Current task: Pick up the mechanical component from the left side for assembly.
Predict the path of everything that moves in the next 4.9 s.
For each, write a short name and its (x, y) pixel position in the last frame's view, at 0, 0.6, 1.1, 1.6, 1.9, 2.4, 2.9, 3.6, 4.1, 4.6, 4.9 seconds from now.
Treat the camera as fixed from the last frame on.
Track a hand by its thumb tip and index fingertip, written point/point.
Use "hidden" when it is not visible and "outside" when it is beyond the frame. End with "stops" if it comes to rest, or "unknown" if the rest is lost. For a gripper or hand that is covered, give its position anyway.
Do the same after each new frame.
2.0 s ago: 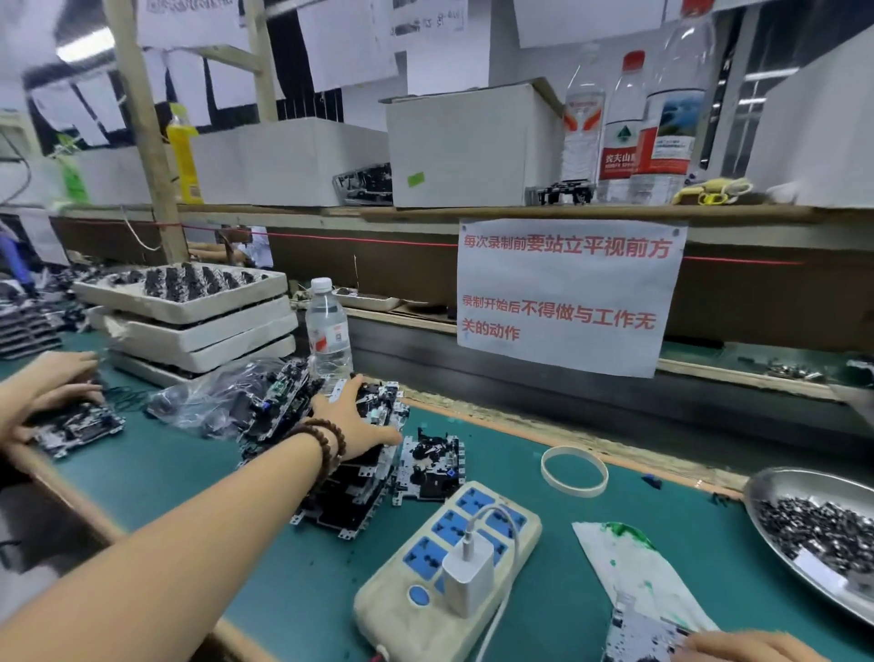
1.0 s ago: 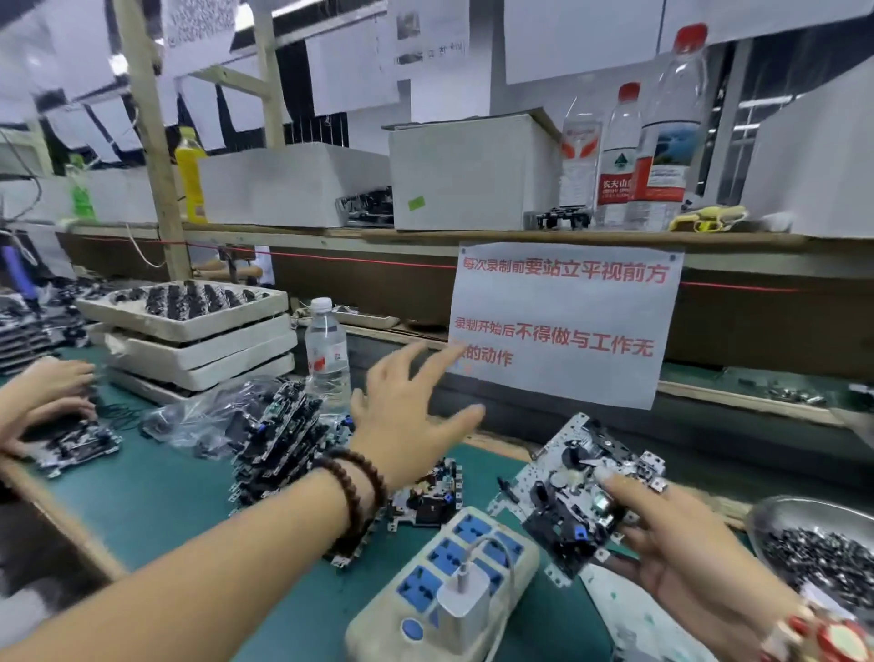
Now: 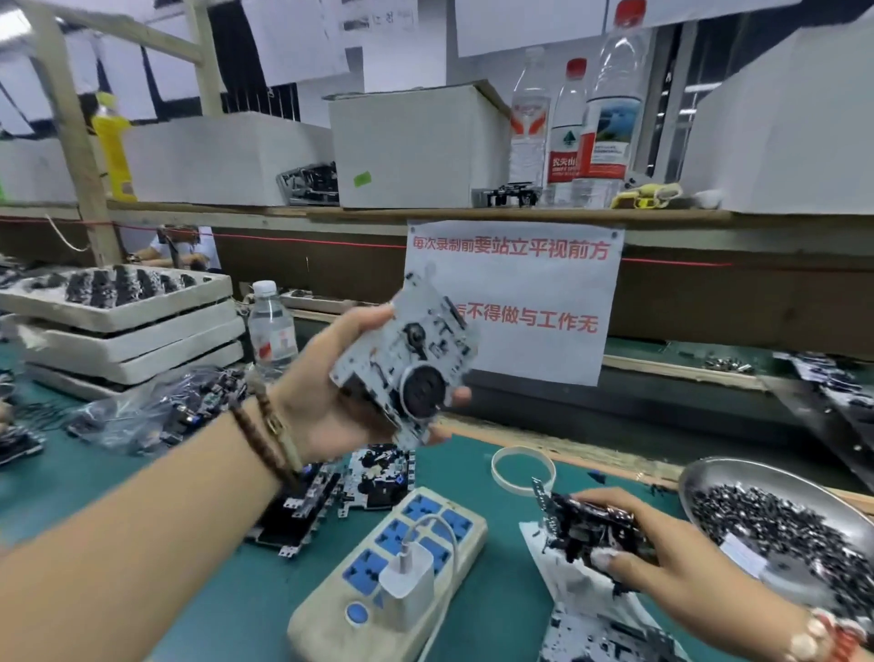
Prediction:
metal cassette mechanism: (590, 532) (670, 548) (694, 541) (587, 535) (592, 531) (624, 522) (600, 589) stops
metal cassette mechanism: (407, 358) (530, 508) (552, 515) (515, 551) (511, 567) (582, 534) (611, 548) (600, 529) hidden hidden hidden
metal cassette mechanism: (298, 494) (298, 494) (298, 494) (298, 494) (298, 494) (298, 494) (298, 494) (298, 494) (293, 448) (282, 439) (273, 445)
left hand: (404, 314)/(465, 333) (546, 461)/(577, 507) (581, 478)/(574, 509) (509, 527)/(514, 521) (495, 535)/(491, 481) (539, 523)/(533, 482) (552, 517)/(566, 491) (386, 409)/(388, 389) (334, 486)/(295, 419) (346, 475)/(296, 406) (337, 484)/(297, 416)
right hand: (585, 548)/(566, 502) (676, 544)/(668, 491) (686, 511)/(674, 479) (607, 561)/(579, 508) (624, 560)/(598, 510) (650, 542)/(620, 485) (661, 632)/(605, 545) (632, 548)/(552, 496) (405, 452)/(425, 425) (388, 465)/(415, 441) (377, 458)/(410, 458)

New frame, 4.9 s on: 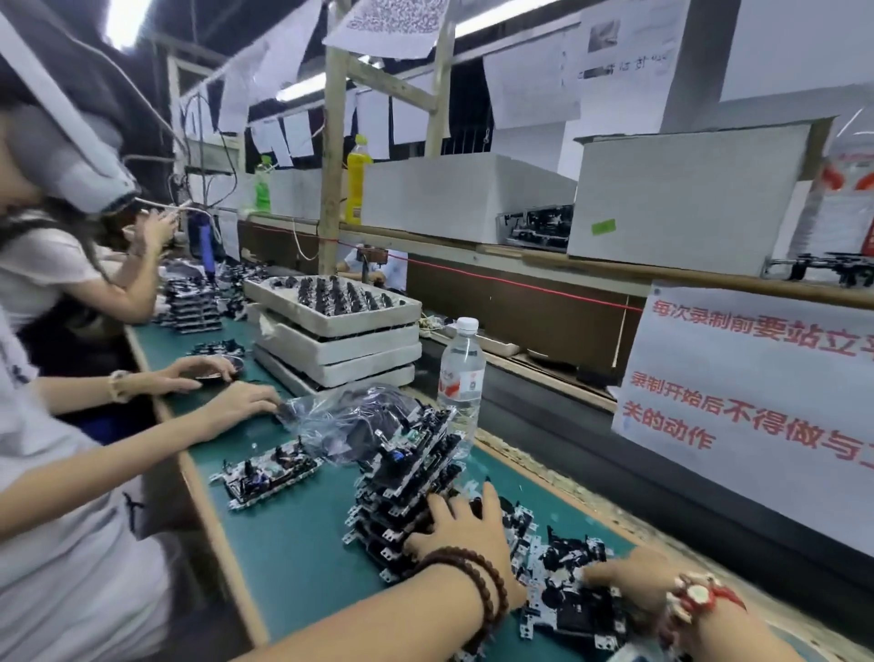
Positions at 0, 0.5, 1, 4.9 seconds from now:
metal cassette mechanism: (574, 590) (579, 592) (735, 597) hidden
metal cassette mechanism: (494, 535) (495, 541) (512, 571) hidden
left hand: (523, 587)/(484, 480) (489, 575)/(503, 494) (474, 540)/(522, 478) unknown
right hand: (570, 567)/(604, 578) (585, 559)/(602, 586) (736, 573)/(744, 580) unknown

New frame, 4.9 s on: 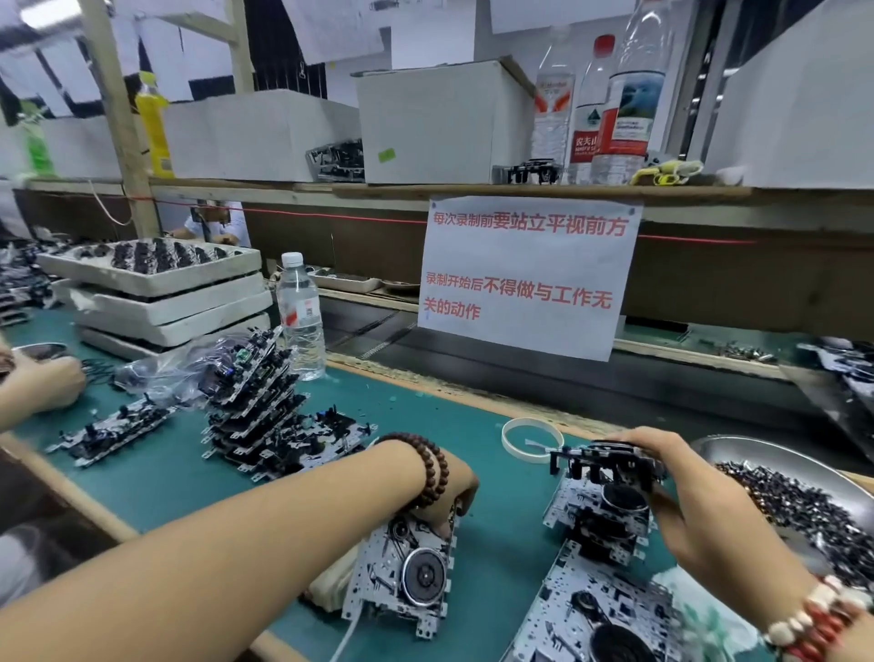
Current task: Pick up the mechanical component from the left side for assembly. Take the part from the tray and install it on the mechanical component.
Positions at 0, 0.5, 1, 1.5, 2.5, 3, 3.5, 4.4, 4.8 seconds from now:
metal cassette mechanism: hidden (530, 430) (509, 451) (502, 485) stops
metal cassette mechanism: hidden hidden (470, 591) (464, 576) (415, 539) stops
metal cassette mechanism: (598, 617) (598, 617) (598, 617) (598, 617) (598, 617) (554, 641) (578, 661) outside outside

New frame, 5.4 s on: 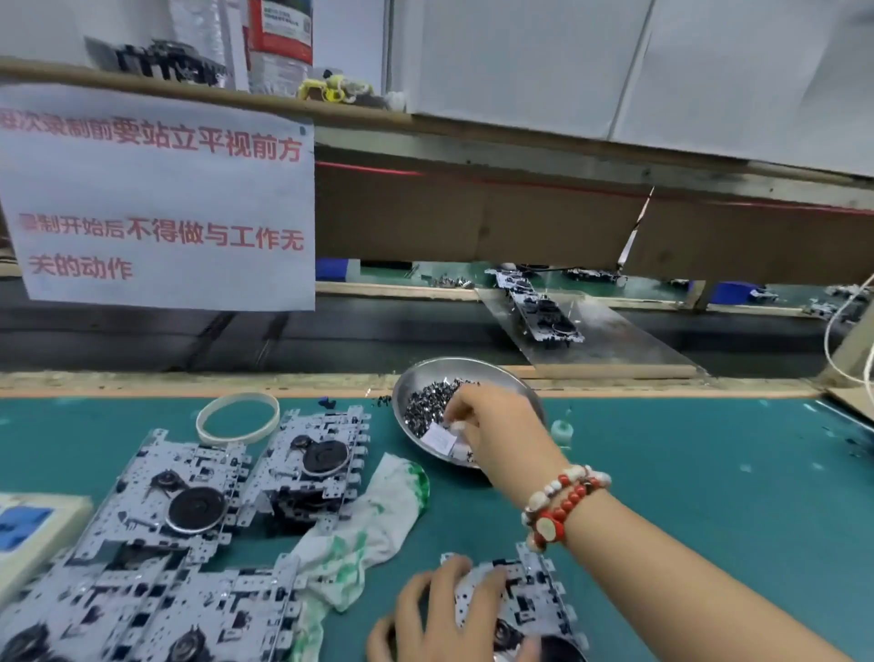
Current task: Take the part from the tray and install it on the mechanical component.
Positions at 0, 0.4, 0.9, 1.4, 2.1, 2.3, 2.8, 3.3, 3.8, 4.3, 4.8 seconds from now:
metal cassette mechanism: (540, 654) outside outside outside outside outside outside outside outside outside outside
small black metal part: hidden (567, 579) (543, 559) (539, 562) (540, 570) (538, 575) (538, 574) (541, 580) (539, 579) (544, 578) hidden

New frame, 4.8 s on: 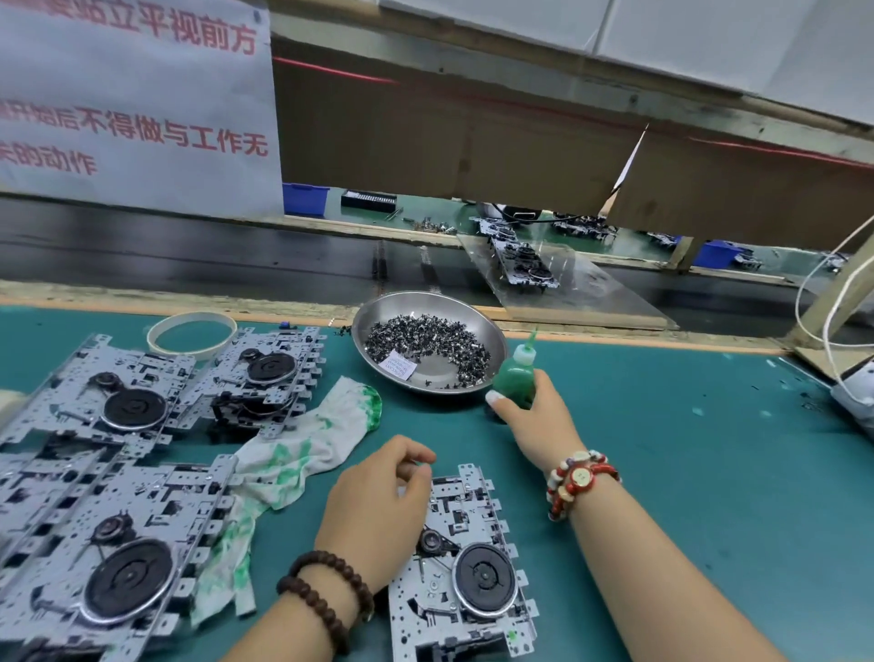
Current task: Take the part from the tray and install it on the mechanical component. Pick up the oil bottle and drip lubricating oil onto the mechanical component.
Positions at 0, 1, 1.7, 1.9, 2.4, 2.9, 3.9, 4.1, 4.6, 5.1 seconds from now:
green oil squeeze bottle: (515, 382) (589, 462) (593, 466) stops
left hand: (422, 448)/(437, 453) (434, 457)/(452, 476) stops
right hand: (483, 392)/(501, 375) (603, 447)/(587, 441) (598, 445)/(579, 455) (601, 441)/(584, 454) (595, 451)/(577, 456) (592, 451)/(573, 449) (589, 453)/(579, 452) stops

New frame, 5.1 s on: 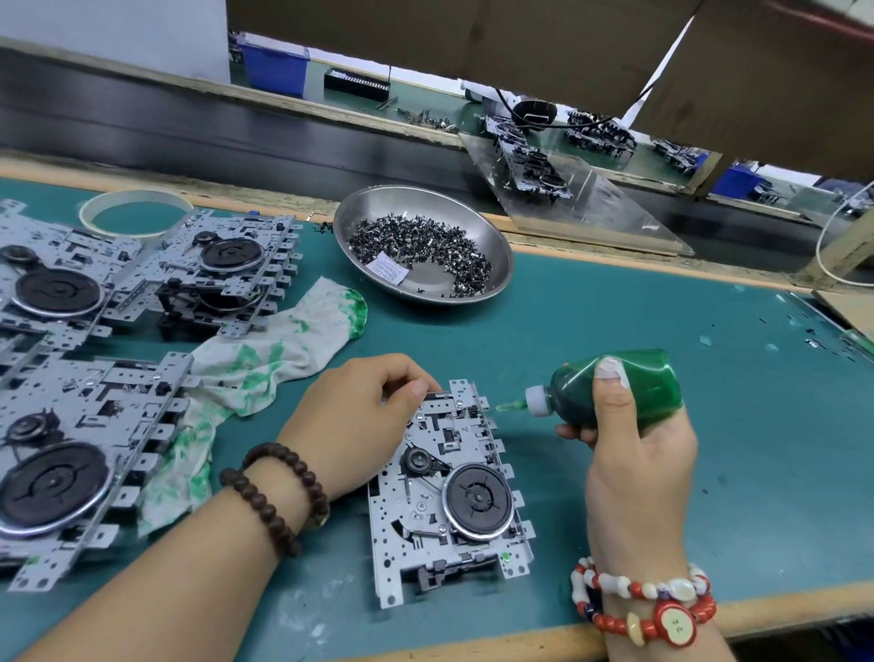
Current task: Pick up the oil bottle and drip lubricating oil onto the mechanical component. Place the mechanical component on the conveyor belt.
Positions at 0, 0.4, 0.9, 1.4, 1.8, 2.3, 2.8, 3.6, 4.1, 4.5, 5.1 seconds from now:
metal cassette mechanism: (451, 491) (453, 483) (456, 483) (456, 481) (457, 481) (454, 485) (451, 477) (446, 476) (456, 477) (503, 436) (625, 195)
green oil squeeze bottle: (606, 389) (568, 391) (534, 401) (527, 405) (528, 405) (562, 397) (552, 385) (536, 390) (536, 390) hidden hidden
left hand: (429, 372)/(446, 397) (430, 368)/(447, 381) (427, 368)/(443, 382) (428, 364)/(445, 382) (427, 364)/(443, 381) (428, 364)/(444, 382) (416, 365)/(450, 373) (409, 370)/(440, 373) (413, 328)/(463, 317) (491, 201)/(532, 194) (580, 120)/(585, 101)
right hand: (613, 370)/(598, 370) (577, 366)/(538, 377) (529, 376)/(496, 382) (516, 387)/(493, 387) (521, 388)/(494, 386) (573, 375)/(544, 355) (570, 387)/(513, 372) (518, 417)/(547, 364) (525, 523)/(475, 451) (565, 478)/(556, 475) (629, 274)/(672, 182)

